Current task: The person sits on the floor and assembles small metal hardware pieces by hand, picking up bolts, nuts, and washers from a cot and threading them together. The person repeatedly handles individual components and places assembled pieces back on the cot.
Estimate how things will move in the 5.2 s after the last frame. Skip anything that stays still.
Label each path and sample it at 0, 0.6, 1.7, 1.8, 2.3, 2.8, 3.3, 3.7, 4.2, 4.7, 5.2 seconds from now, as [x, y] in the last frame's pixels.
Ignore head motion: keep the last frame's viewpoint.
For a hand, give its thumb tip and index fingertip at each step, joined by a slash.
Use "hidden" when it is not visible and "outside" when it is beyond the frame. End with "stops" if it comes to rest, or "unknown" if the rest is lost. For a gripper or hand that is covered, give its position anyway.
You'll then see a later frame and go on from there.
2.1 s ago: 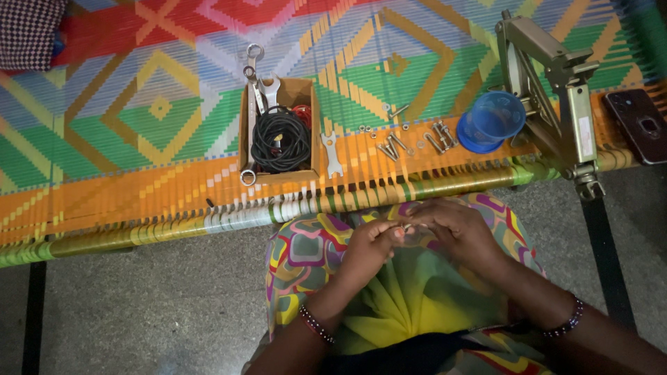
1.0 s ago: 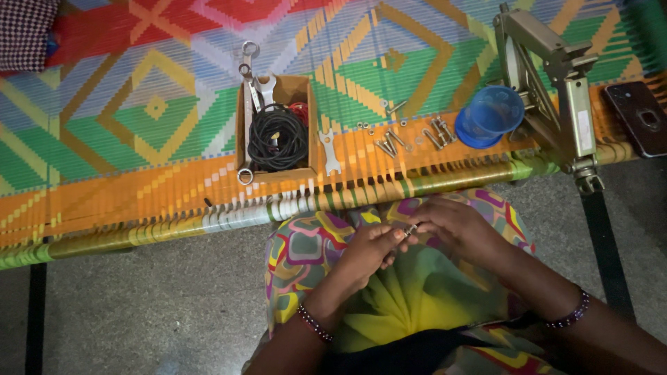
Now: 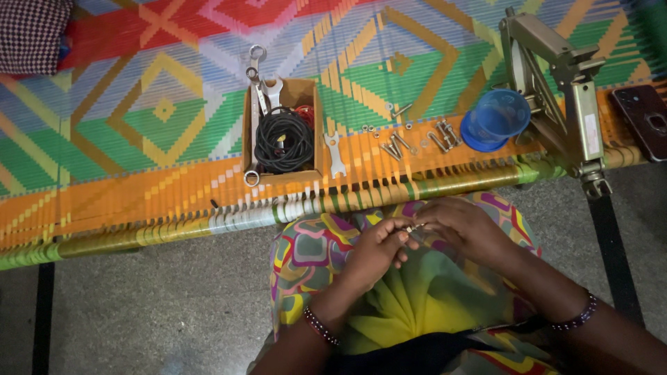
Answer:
left hand: [405, 232]/[415, 226] [407, 232]/[416, 231] [408, 233]/[420, 236] [407, 233]/[419, 235] [407, 232]/[418, 236] [407, 233]/[419, 237] [406, 234]/[417, 241] [408, 237]/[419, 243] [411, 237]/[420, 244] [408, 236]/[420, 241] [405, 234]/[414, 232]
right hand: [431, 231]/[419, 218] [423, 237]/[409, 211] [424, 232]/[412, 216] [425, 232]/[413, 217] [427, 227]/[415, 213] [428, 228]/[420, 221] [427, 231]/[421, 222] [423, 235]/[424, 227] [416, 226]/[422, 233] [430, 232]/[423, 221] [421, 229]/[418, 216]

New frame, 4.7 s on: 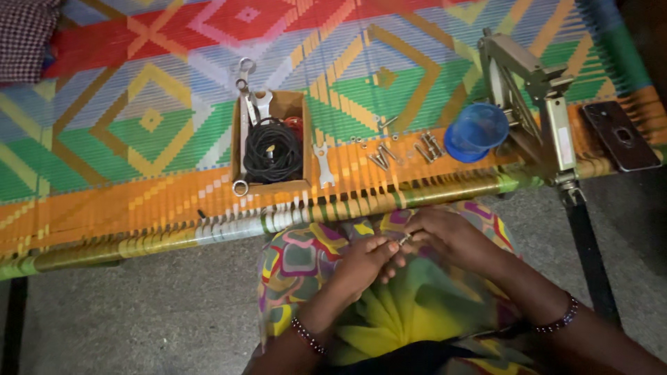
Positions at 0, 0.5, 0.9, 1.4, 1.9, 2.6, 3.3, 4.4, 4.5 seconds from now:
left hand: [395, 245]/[406, 250] [391, 244]/[400, 241] [387, 246]/[395, 245] [378, 244]/[385, 238] [383, 242]/[381, 234] [384, 244]/[387, 237] [379, 245]/[385, 247] [395, 249]/[387, 240] [392, 246]/[387, 239]
right hand: [415, 241]/[408, 230] [407, 239]/[403, 226] [401, 241]/[406, 229] [397, 229]/[398, 230] [405, 242]/[397, 228] [400, 243]/[394, 232] [411, 252]/[399, 232] [405, 217]/[409, 243] [408, 212]/[414, 240]

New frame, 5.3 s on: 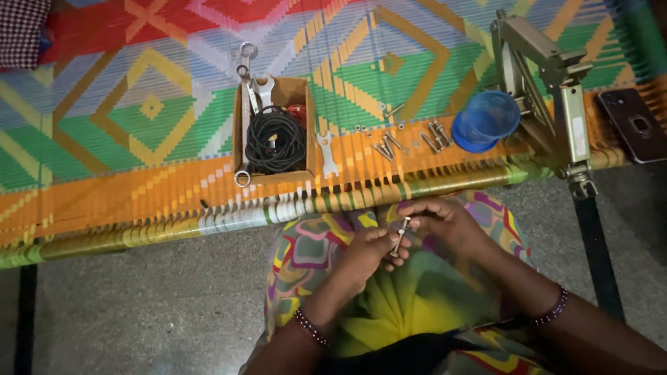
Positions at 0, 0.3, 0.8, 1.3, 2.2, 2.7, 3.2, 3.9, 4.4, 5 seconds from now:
left hand: [396, 235]/[406, 245] [396, 236]/[405, 247] [397, 236]/[407, 243] [395, 237]/[405, 248] [391, 232]/[404, 242] [400, 238]/[412, 248] [401, 244]/[409, 258] [392, 240]/[406, 239] [381, 233]/[388, 211] [385, 234]/[385, 226]
right hand: [414, 223]/[404, 212] [411, 225]/[404, 218] [408, 227]/[401, 216] [410, 235]/[400, 211] [413, 219]/[398, 219] [412, 229]/[400, 228] [413, 231]/[399, 238] [415, 225]/[408, 229] [412, 224]/[399, 235] [405, 237]/[397, 232]

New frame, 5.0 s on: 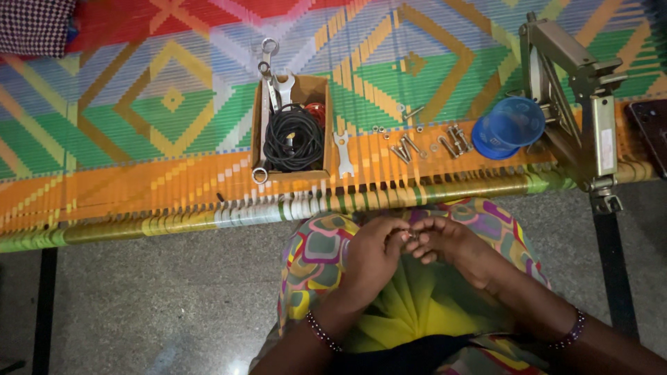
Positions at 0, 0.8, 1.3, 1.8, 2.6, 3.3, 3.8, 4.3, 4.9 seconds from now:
left hand: [403, 234]/[404, 226] [409, 246]/[411, 227] [413, 250]/[410, 231] [411, 247]/[406, 230] [406, 246]/[403, 228] [410, 242]/[419, 248] [408, 242]/[420, 254] [408, 242]/[420, 255] [408, 249]/[419, 251]
right hand: [422, 237]/[414, 231] [418, 244]/[418, 236] [418, 245]/[417, 239] [421, 242]/[419, 238] [433, 231]/[423, 224] [430, 236]/[417, 218] [429, 230]/[415, 215] [432, 227]/[420, 212] [433, 224]/[420, 216]

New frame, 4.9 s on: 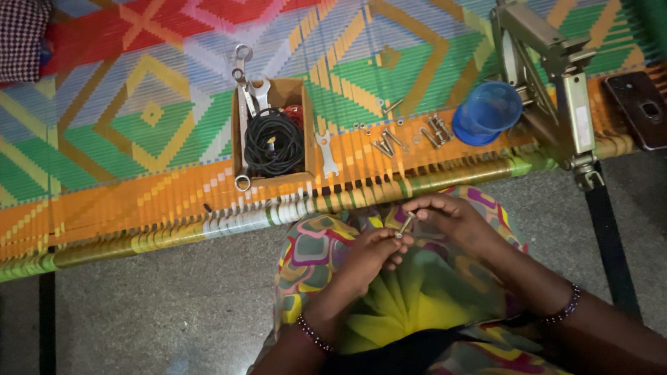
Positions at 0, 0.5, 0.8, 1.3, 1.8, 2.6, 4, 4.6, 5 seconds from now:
steel bolt with nut: [406, 223] [403, 226] [402, 221] [400, 223] [396, 238] [404, 218] [402, 223] stops
left hand: [397, 242]/[409, 242] [393, 237]/[396, 238] [389, 236]/[387, 223] [379, 240]/[383, 228] [389, 244]/[391, 244] [382, 218]/[382, 212] [395, 234]/[391, 219] [396, 232]/[391, 216] [395, 232]/[387, 214]
right hand: [420, 216]/[407, 207] [415, 224]/[409, 215] [418, 218]/[416, 209] [415, 219]/[417, 205] [400, 244]/[398, 234] [416, 220]/[411, 214] stops

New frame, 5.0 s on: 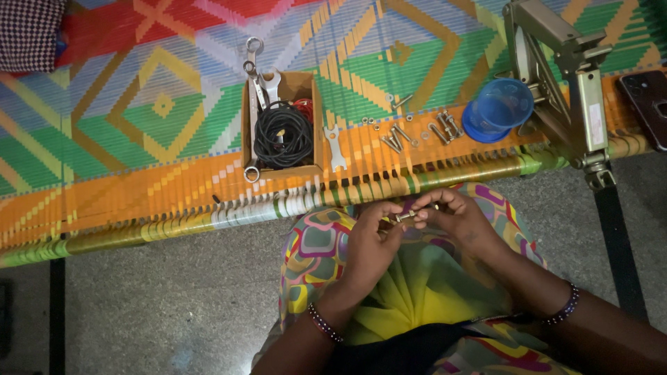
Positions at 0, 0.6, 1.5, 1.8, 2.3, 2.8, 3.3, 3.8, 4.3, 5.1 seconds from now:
left hand: [403, 225]/[395, 206] [407, 226]/[398, 208] [398, 227]/[395, 218] [400, 225]/[397, 216] [399, 226]/[399, 219] [403, 232]/[403, 220] [402, 230]/[401, 221] [395, 228]/[399, 219] [390, 228]/[395, 216] [388, 223]/[399, 202]
right hand: [422, 213]/[418, 206] [419, 218]/[414, 211] [427, 212]/[421, 201] [424, 211]/[422, 200] [425, 211]/[423, 205] [418, 230]/[417, 216] [423, 230]/[417, 215] [419, 228]/[413, 215] [419, 229]/[414, 219] [410, 219]/[409, 221]

